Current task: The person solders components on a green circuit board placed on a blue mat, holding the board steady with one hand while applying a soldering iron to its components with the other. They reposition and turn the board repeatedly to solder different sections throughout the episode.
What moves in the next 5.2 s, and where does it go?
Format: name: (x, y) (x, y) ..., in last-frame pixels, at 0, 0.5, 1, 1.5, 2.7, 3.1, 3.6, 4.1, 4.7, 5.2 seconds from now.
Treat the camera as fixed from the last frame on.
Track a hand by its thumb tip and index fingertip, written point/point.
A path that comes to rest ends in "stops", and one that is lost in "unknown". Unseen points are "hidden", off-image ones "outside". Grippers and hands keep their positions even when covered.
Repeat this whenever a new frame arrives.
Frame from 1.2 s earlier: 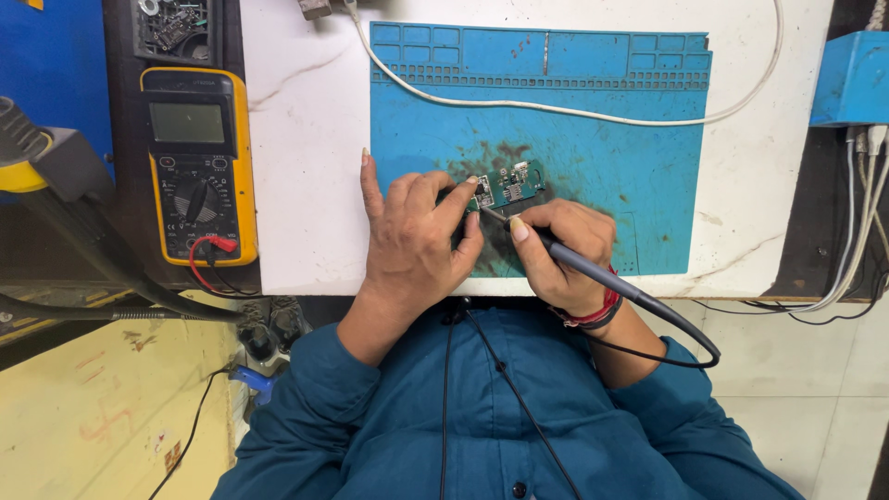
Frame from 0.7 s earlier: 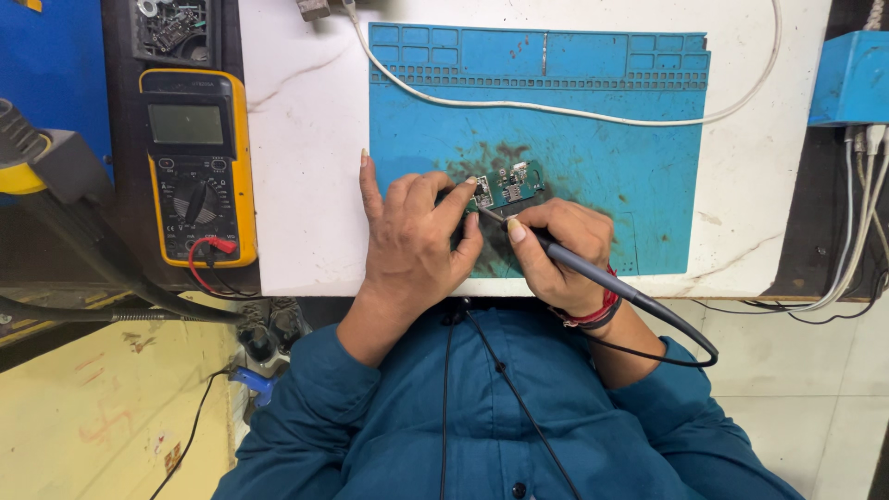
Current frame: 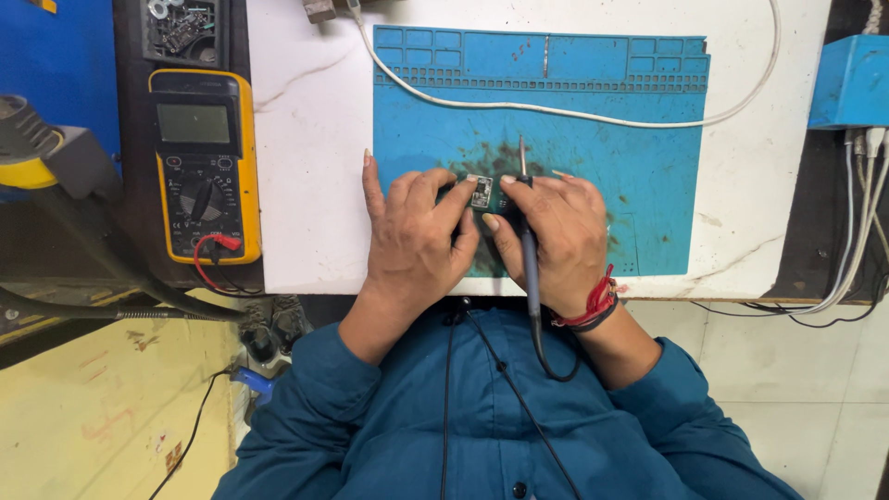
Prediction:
green circuit board: (499, 194) (496, 212) stops
gray soldering iron: (531, 250) (552, 260) (567, 267) (558, 273) (568, 267) (565, 262) (572, 277) stops
left hand: (470, 214)/(471, 181) (475, 214)/(470, 181) (481, 226)/(461, 187) (483, 227)/(461, 187) (480, 225)/(460, 186) (491, 232)/(466, 187) stops
right hand: (490, 217)/(506, 180) (513, 230)/(543, 187) (512, 227)/(517, 220) (505, 230)/(510, 221) (512, 228)/(517, 221) (517, 235)/(534, 214) (527, 235)/(533, 232) (520, 234)/(528, 232) stops

